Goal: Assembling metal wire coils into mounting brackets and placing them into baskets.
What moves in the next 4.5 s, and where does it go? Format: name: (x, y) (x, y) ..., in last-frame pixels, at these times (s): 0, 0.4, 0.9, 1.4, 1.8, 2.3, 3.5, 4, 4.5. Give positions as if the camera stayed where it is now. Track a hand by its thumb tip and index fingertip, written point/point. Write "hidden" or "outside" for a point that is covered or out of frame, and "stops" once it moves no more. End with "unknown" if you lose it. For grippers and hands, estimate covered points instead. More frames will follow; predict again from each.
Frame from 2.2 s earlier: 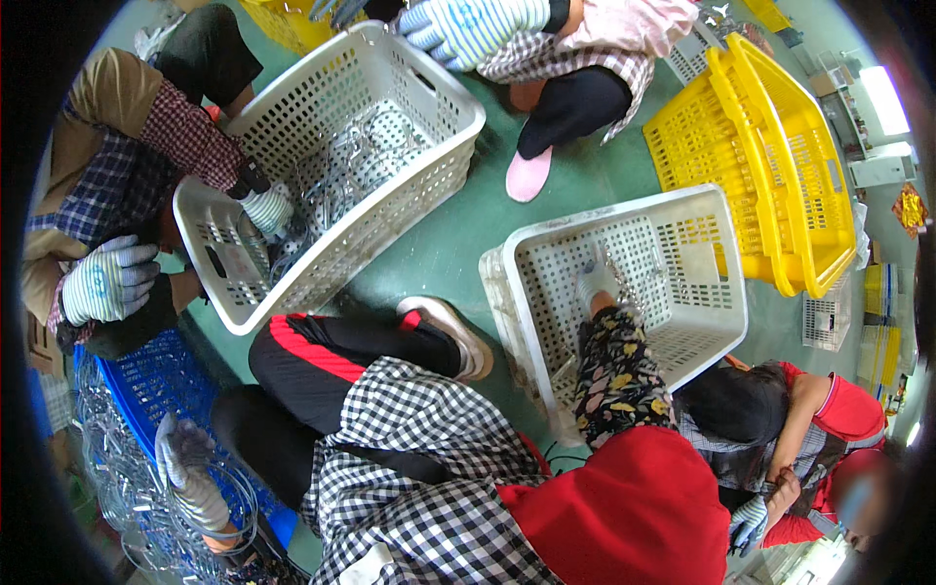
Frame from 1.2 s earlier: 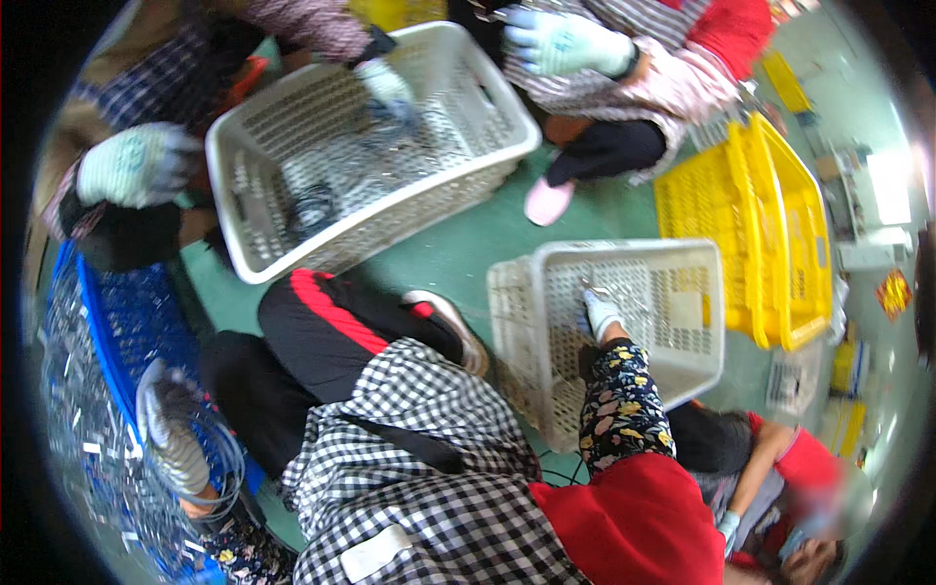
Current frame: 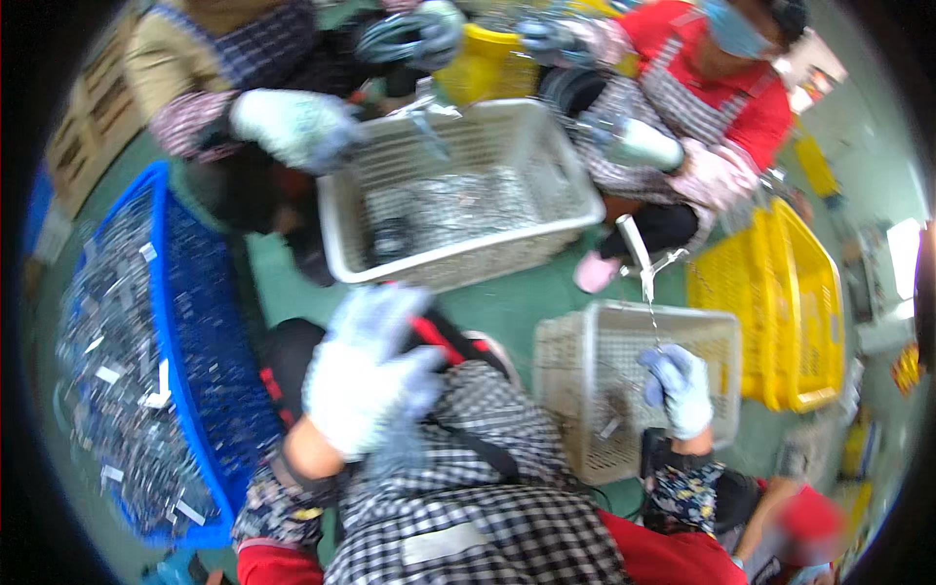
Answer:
bundle of blue-grey wire rings: (392, 436) (390, 419) (306, 394) (302, 388) (308, 381) (339, 390) (371, 432) (381, 395) (345, 404)
three-pronged metal mounting bracket: (646, 275) (370, 321) (298, 326) (293, 314) (277, 315) (303, 321) (353, 345) (325, 327) (319, 320)
left hand: (412, 373)/(417, 352) (375, 352)/(378, 334) (282, 313)/(305, 293) (285, 305)/(297, 286) (295, 317)/(300, 299) (329, 328)/(316, 304) (383, 374)/(378, 360) (366, 347)/(367, 316) (349, 332)/(350, 311)
right hand: (650, 359)/(639, 361) (471, 305)/(452, 271) (347, 404)/(342, 354) (338, 433)/(330, 413) (366, 334)/(354, 319) (383, 234)/(375, 217) (377, 285)/(369, 276) (363, 336)/(342, 313) (395, 315)/(402, 250)

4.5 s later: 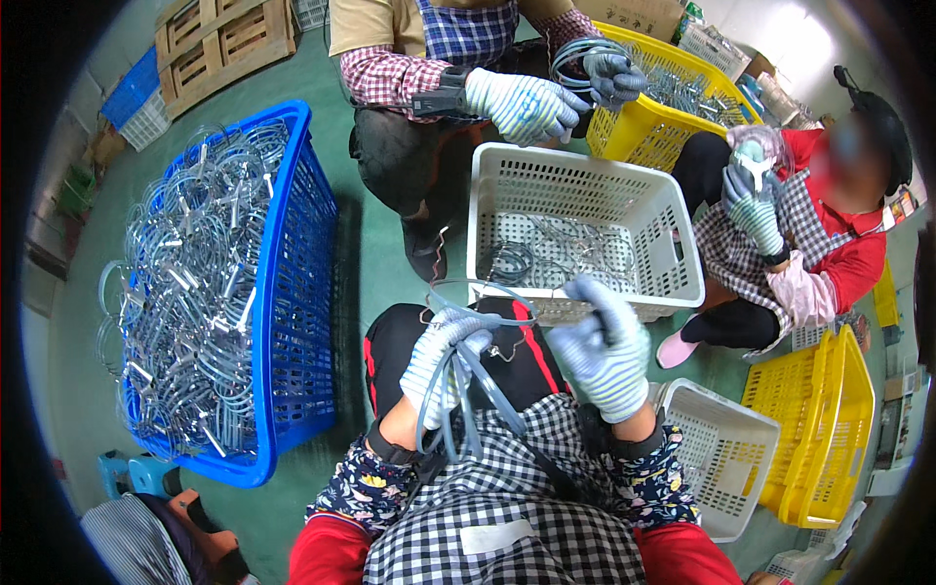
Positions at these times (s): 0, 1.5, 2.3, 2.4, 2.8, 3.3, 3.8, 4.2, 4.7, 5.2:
bundle of blue-grey wire rings: (459, 402) (457, 412) (482, 433) (482, 432) (482, 430) (488, 416) (507, 408) (503, 410) (463, 427) (482, 430)
three-pronged metal mounting bracket: (468, 319) (479, 340) (519, 349) (518, 349) (511, 339) (499, 324) (502, 323) (494, 332) (499, 330) (511, 346)
left hand: (489, 339)/(495, 321) (466, 358)/(469, 344) (489, 381)/(501, 368) (488, 379)/(501, 367) (507, 384)/(502, 357) (491, 353)/(492, 338) (493, 367)/(498, 350) (486, 359)/(492, 344) (505, 372)/(508, 350) (492, 377)/(494, 352)
right hand: (546, 340)/(573, 287) (577, 307)/(575, 291) (562, 298)/(548, 292) (559, 307)/(545, 296) (541, 310)/(542, 301) (531, 363)/(549, 306) (512, 361)/(542, 310) (527, 354)/(543, 330) (597, 334)/(599, 328) (588, 313)/(585, 314)

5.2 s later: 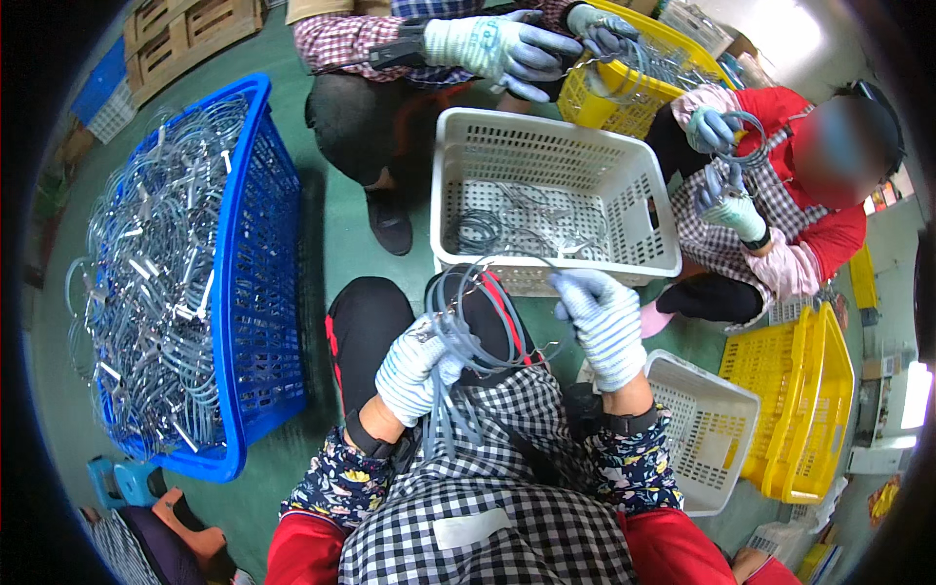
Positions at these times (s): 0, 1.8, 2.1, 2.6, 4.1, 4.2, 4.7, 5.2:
bundle of blue-grey wire rings: (449, 409) (457, 420) (456, 397) (465, 374) (473, 409) stops
three-pronged metal mounting bracket: (477, 319) (493, 326) (464, 294) (443, 290) (480, 318) (482, 319) (468, 321) (470, 323)
left hand: (456, 353)/(458, 325) (468, 356)/(475, 351) (460, 323)/(463, 313) (446, 332)/(450, 326) (460, 374)/(463, 357) (460, 374)/(463, 359) (458, 382)/(456, 351) (458, 377)/(458, 352)
right hand: (558, 282)/(555, 284) (547, 300)/(543, 289) (488, 395)/(488, 377) (522, 354)/(520, 342) (547, 259)/(540, 243) (534, 268)/(527, 253) (500, 332)/(501, 328) (518, 320)/(502, 315)

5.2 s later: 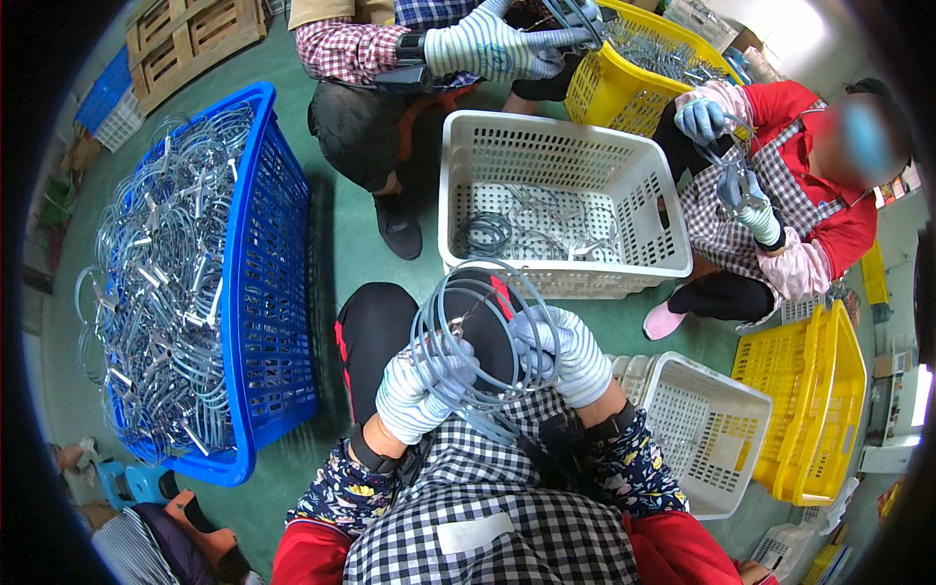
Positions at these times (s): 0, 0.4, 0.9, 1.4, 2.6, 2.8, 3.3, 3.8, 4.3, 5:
bundle of blue-grey wire rings: (480, 417) (439, 398) (378, 432) (380, 420) (248, 384) (311, 361) (357, 310) (327, 288) (414, 299) (371, 290)
three-pronged metal mounting bracket: (477, 328) (426, 291) (410, 292) (359, 284) hidden hidden hidden hidden hidden hidden
small stack of blue-grey wire rings: (486, 234) (486, 234) (486, 234) (486, 234) (486, 234) (486, 234) (486, 234) (466, 240) (444, 316) (390, 295)
left hand: (465, 382)/(465, 358) (414, 333)/(438, 336) (379, 349)/(428, 339) (400, 351)/(418, 332) (202, 331)/(202, 288) (271, 286)/(288, 261) (336, 250)/(371, 257) (331, 248)/(370, 272) (451, 274)/(433, 223) (390, 246)/(398, 244)
right hand: (525, 325)/(510, 319) (506, 315)/(500, 323) (420, 378)/(436, 365) (391, 375)/(393, 342) (510, 391)/(509, 372) (567, 369)/(566, 350) (500, 217)/(506, 212) (461, 263)/(465, 259) (477, 357)/(459, 337) (593, 235)/(599, 232)

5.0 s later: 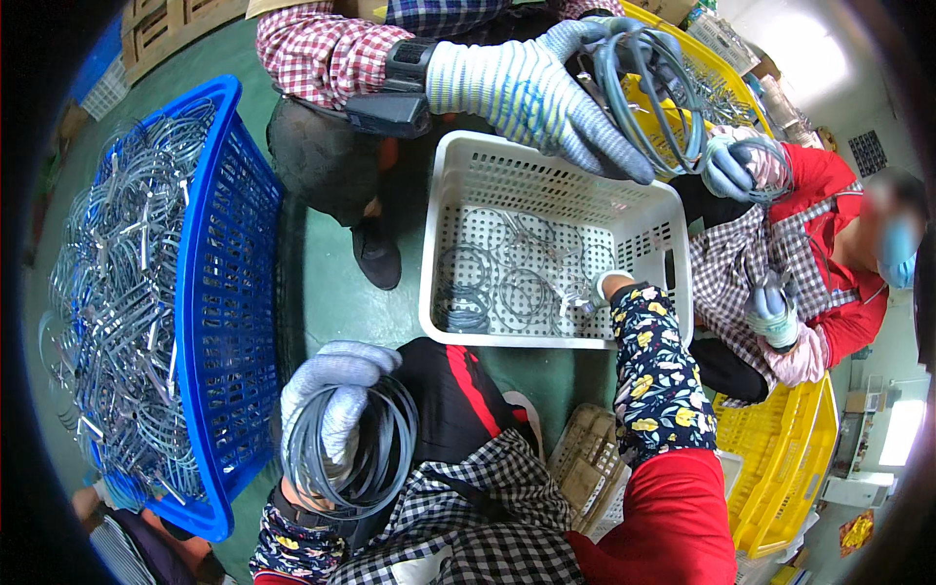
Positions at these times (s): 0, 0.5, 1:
bundle of blue-grey wire rings: (344, 450) (360, 463) (419, 549)
small stack of blue-grey wire rings: (366, 443) (372, 463) (431, 555)
three-pronged metal mounting bracket: (576, 300) (612, 292) (431, 463)
left hand: (363, 394)/(373, 378) (411, 401)/(419, 389) (474, 512)/(484, 499)
right hand: (591, 281)/(597, 275) (633, 296)/(632, 279) (462, 467)/(456, 441)

